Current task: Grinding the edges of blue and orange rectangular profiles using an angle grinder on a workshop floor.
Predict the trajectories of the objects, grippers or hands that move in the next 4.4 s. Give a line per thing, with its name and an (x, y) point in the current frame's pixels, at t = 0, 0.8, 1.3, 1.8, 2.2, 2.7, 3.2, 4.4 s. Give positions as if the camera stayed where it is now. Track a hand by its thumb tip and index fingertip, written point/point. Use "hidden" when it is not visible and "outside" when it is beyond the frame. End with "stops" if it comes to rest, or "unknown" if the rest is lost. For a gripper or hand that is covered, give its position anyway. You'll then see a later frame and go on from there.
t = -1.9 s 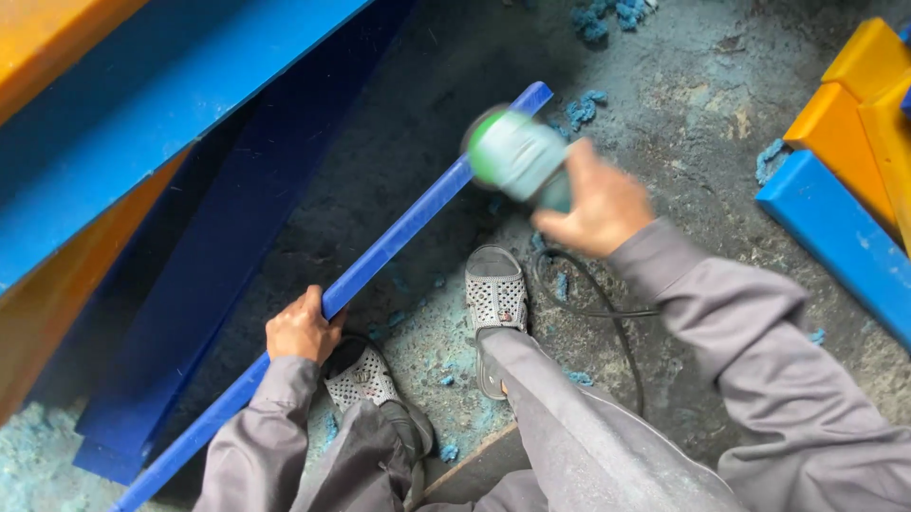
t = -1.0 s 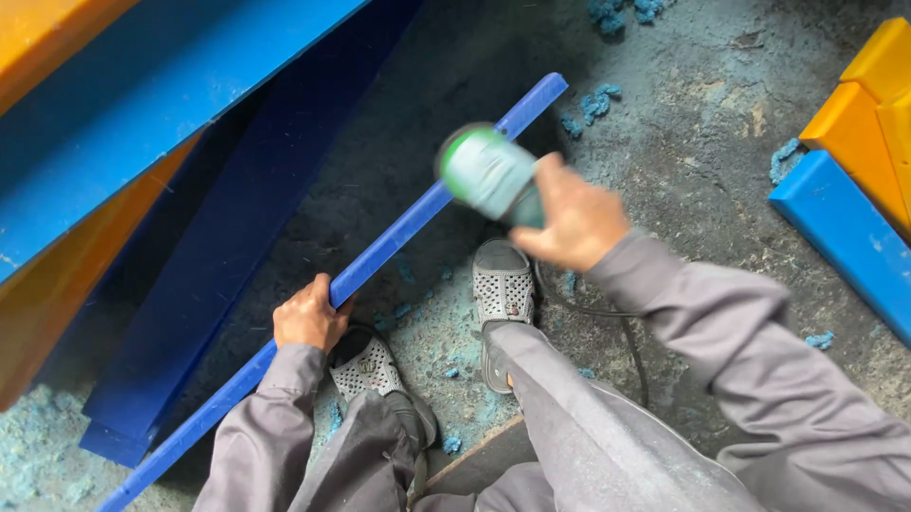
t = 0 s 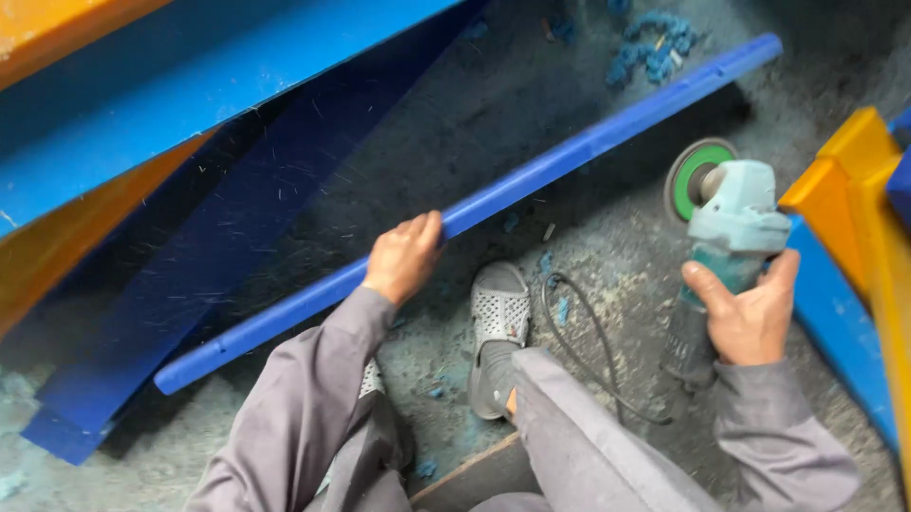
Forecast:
angle grinder with green disc: (729, 242) (383, 287) (671, 127) (370, 294) (595, 166) (488, 218) (482, 208) (314, 323)
long dark blue profile with edge holes: (470, 213) (470, 183) (448, 200) (452, 189) (441, 202) (445, 192) (436, 199) (365, 254)
left hand: (440, 246)/(434, 225) (265, 330)/(242, 314) (270, 321)/(247, 309) (262, 328)/(239, 318) (271, 325)/(247, 314) (266, 327)/(242, 321) (262, 336)/(238, 325) (253, 334)/(246, 332)
right hand: (685, 269)/(742, 251) (403, 323)/(408, 263) (637, 168)/(708, 133) (399, 335)/(399, 275) (578, 212)/(636, 167) (489, 263)/(527, 213) (487, 256)/(518, 201) (337, 354)/(325, 302)

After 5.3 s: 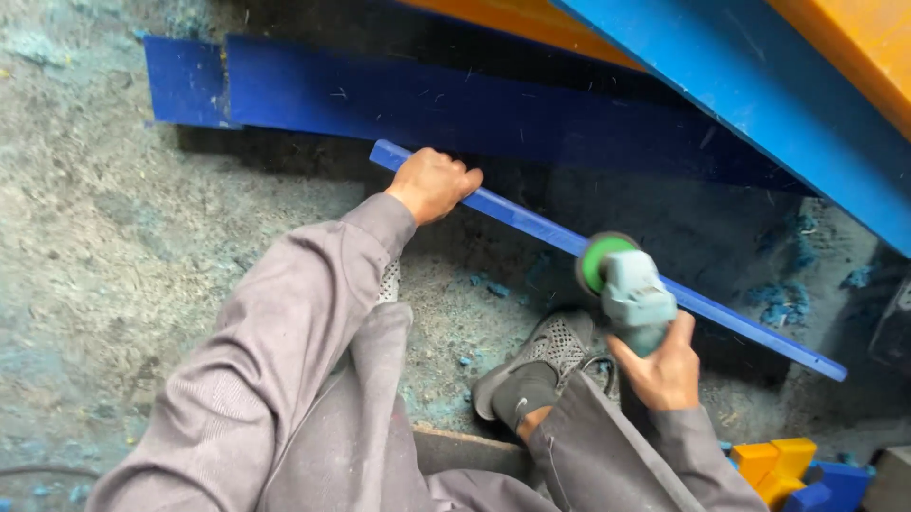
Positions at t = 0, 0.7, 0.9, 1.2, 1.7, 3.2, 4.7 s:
angle grinder with green disc: (636, 303) (600, 285) (625, 302) (609, 303) (590, 301) (443, 226) (510, 246)
long dark blue profile with edge holes: (598, 256) (595, 258) (581, 253) (586, 264) (595, 274) (579, 272) (609, 267)
left hand: (461, 185)/(465, 182) (465, 183)/(463, 183) (460, 186)/(457, 183) (409, 175)/(418, 174) (405, 188)/(408, 162) (393, 187)/(407, 160) (395, 182)/(400, 152)
right hand: (608, 340)/(658, 310) (576, 320)/(627, 293) (599, 335)/(647, 312) (584, 340)/(634, 309) (569, 340)/(618, 306) (447, 270)/(479, 220) (505, 292)/(546, 251)

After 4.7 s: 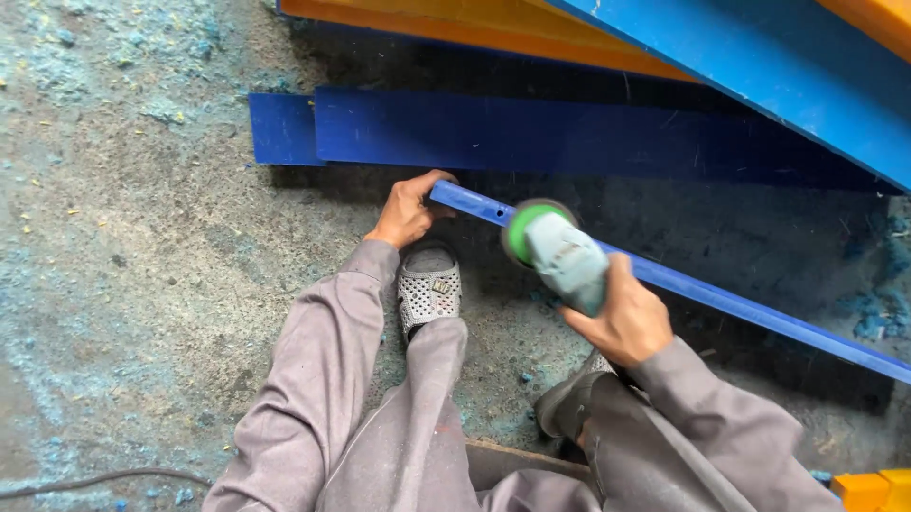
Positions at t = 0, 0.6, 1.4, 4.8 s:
long dark blue profile with edge holes: (672, 282) (664, 282) (670, 278) outside
left hand: (451, 209)/(456, 180) (443, 207)/(453, 183) (445, 205)/(450, 179) outside

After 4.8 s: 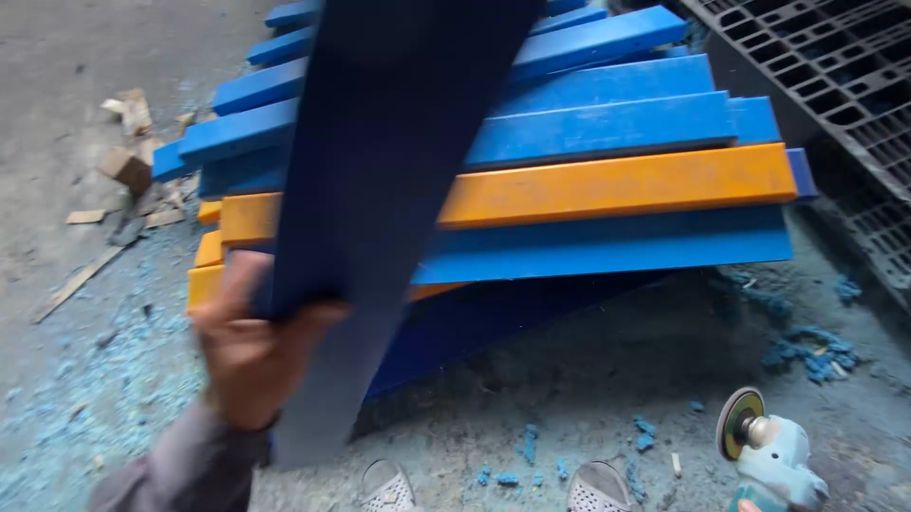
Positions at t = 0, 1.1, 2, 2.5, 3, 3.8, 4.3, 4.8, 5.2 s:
angle grinder with green disc: hidden (712, 443) (683, 437) (672, 441) (635, 411) (624, 411) (625, 425) stops
long dark blue profile with edge holes: (382, 199) (343, 438) (387, 410) (429, 408) (424, 404) (393, 430) (403, 425) (390, 441) (383, 440)
left hand: (344, 318)/(312, 285) (285, 499)/(233, 486) (386, 421)/(357, 375) (361, 469)/(360, 440) (348, 470)/(341, 444) (329, 485)/(324, 454) (326, 491)/(322, 458) (320, 496)/(318, 461) (314, 498)/(313, 461)

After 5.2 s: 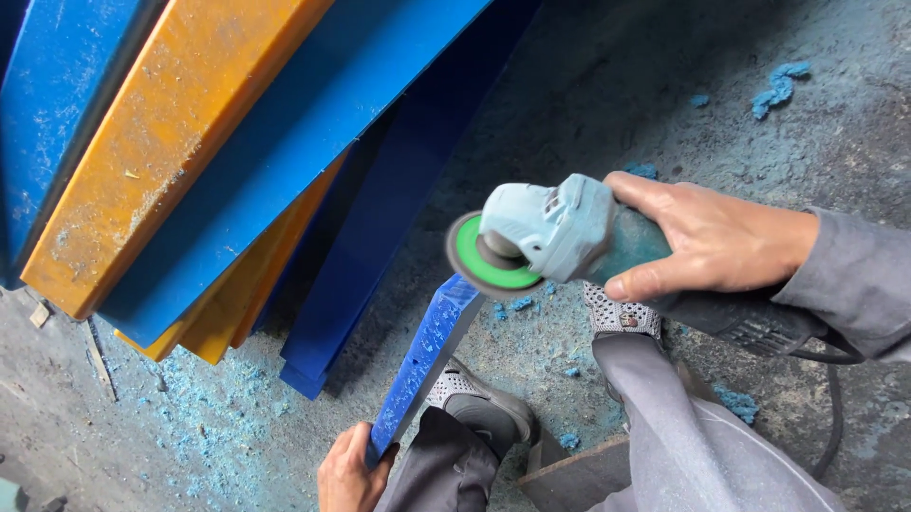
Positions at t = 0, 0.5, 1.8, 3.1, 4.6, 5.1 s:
angle grinder with green disc: (609, 245) (632, 224) (631, 214) (501, 246) (496, 246) outside
long dark blue profile with edge holes: (424, 363) (425, 353) (434, 340) (436, 294) (443, 289) (443, 276)
left hand: (395, 450)/(372, 428) (395, 451)/(372, 429) (399, 436)/(377, 420) (461, 281)/(439, 273) (464, 279)/(443, 269) (464, 270)/(443, 264)
right hand: (613, 292)/(601, 207) (626, 270)/(626, 185) (629, 263)/(622, 165) (538, 285)/(532, 225) (526, 279)/(528, 224) (677, 72)/outside

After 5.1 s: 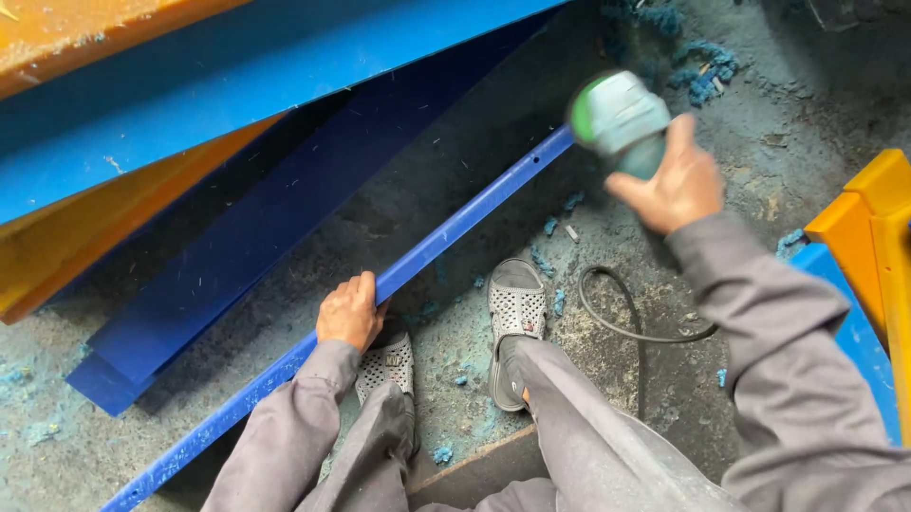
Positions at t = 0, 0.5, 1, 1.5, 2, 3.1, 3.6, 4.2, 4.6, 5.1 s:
angle grinder with green disc: (631, 131) (557, 188) (515, 216) (664, 131) (597, 163) (685, 174) (554, 195) (409, 274) (620, 171) (361, 304)
long dark blue profile with edge holes: (363, 302) (373, 291) (378, 289) (369, 297) (366, 299) (471, 214) (443, 221) (428, 230) stops
left hand: (385, 300)/(368, 290) (390, 297)/(372, 286) (392, 294)/(375, 283) (390, 297)/(373, 287) (391, 296)/(374, 285) (337, 299)/(339, 277) (275, 340)/(266, 322) (281, 335)/(275, 316) stops
right hand: (609, 182)/(663, 139) (565, 233)/(599, 184) (538, 256)/(564, 208) (639, 178)/(697, 137) (596, 206)/(642, 159) (657, 204)/(711, 171) (545, 236)/(589, 193) (432, 310)/(438, 257) (601, 208)/(650, 165) (391, 335)/(391, 286)

